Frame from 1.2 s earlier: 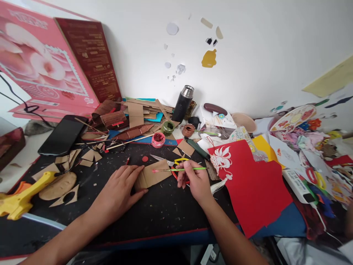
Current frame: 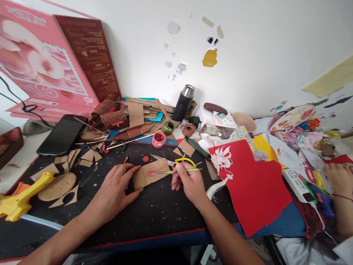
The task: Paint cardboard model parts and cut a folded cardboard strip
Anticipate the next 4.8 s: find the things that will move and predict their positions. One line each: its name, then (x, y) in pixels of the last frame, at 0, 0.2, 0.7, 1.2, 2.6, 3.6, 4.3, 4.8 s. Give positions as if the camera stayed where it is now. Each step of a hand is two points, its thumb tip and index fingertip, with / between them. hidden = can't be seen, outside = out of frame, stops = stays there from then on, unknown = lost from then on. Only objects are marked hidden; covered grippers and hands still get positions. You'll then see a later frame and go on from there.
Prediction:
thin green paintbrush: (176, 172) (176, 167) (176, 168) (181, 177) (179, 173) (171, 167) (175, 164) (180, 164)
right hand: (177, 163)/(172, 173) (176, 161)/(171, 170) (174, 161)/(169, 171) (183, 169)/(178, 181) (181, 164)/(176, 175) (171, 160)/(167, 170) (176, 157)/(171, 167) (180, 156)/(175, 166)

